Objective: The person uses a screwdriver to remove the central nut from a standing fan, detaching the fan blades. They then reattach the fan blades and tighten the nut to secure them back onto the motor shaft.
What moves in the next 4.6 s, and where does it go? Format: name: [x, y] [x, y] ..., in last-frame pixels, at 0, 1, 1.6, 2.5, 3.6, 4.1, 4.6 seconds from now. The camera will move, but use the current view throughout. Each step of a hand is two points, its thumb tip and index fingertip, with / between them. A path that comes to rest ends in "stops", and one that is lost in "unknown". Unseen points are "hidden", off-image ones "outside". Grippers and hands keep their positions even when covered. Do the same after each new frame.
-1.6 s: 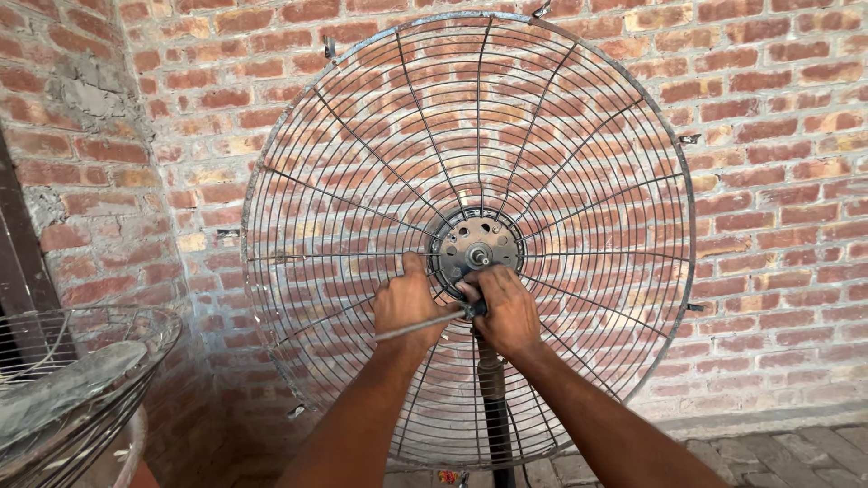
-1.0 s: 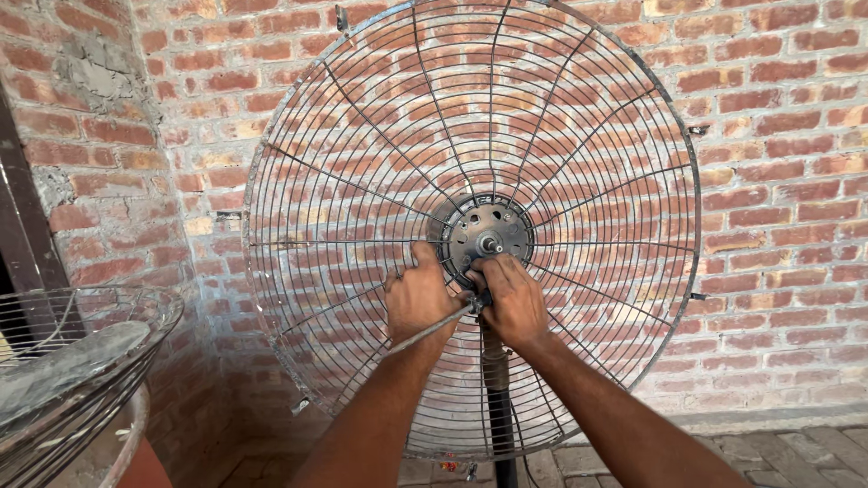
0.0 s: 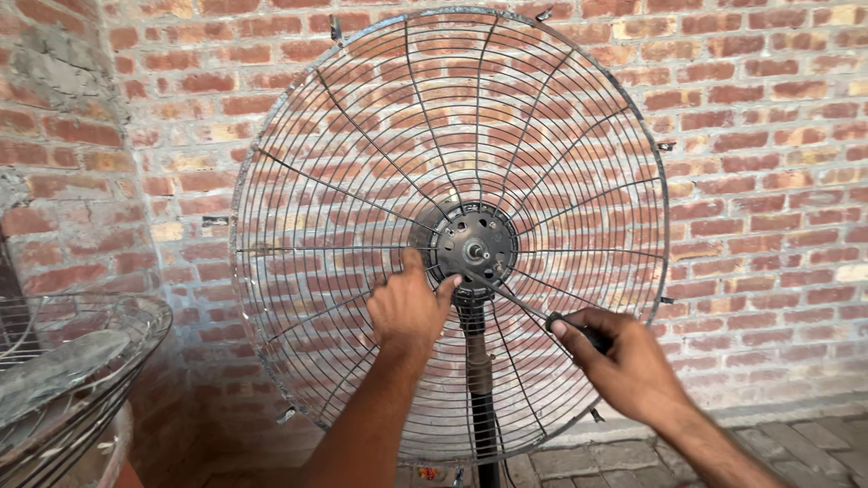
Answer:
black-handled screwdriver: [545, 320] [547, 292] [511, 298] [509, 293] [510, 291] [521, 289] [538, 293]
right hand: [555, 333]/[564, 346] [556, 305]/[567, 295] [537, 318]/[526, 303] [512, 313]/[525, 295] [520, 308]/[535, 286] [530, 302]/[545, 278] [543, 306]/[561, 287]

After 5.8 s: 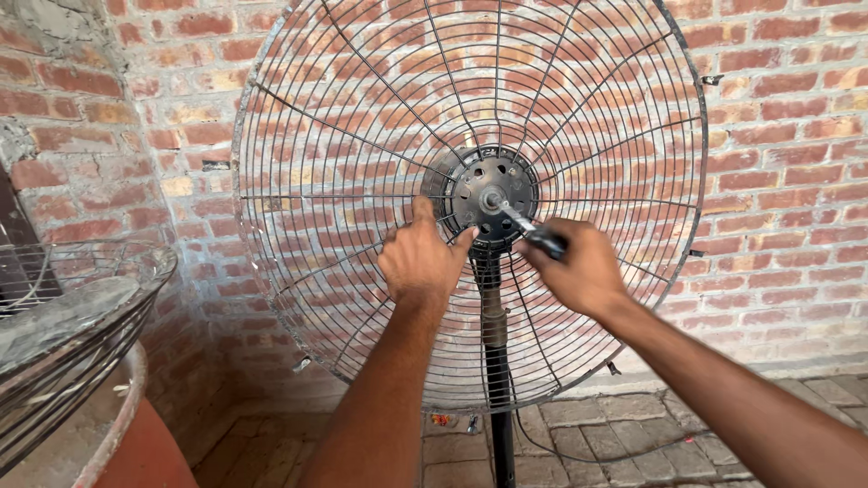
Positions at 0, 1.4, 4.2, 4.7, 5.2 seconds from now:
black-handled screwdriver: [533, 232] [534, 248] outside outside outside
right hand: [524, 251]/[532, 254] [508, 263]/[507, 274] outside outside outside

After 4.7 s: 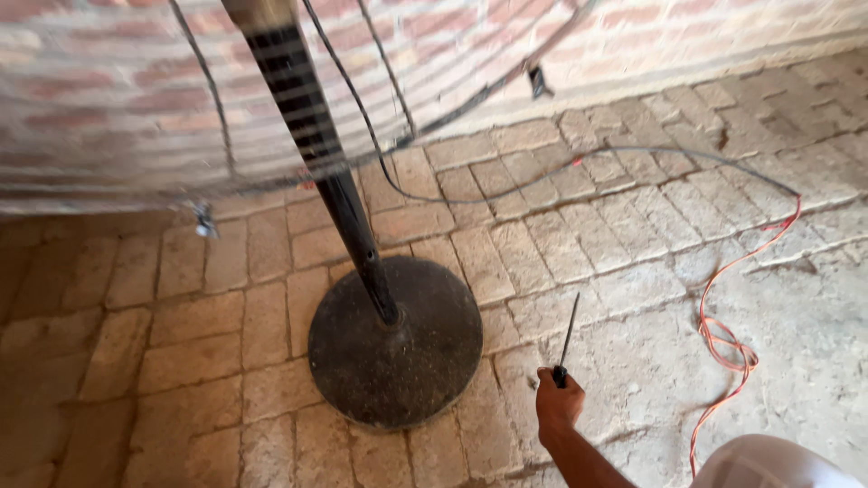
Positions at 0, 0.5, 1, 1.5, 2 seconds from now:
black-handled screwdriver: [564, 355] [579, 346] [688, 177] hidden hidden
right hand: [542, 370]/[544, 376] [542, 352]/[543, 353] [668, 247]/[642, 219] unknown

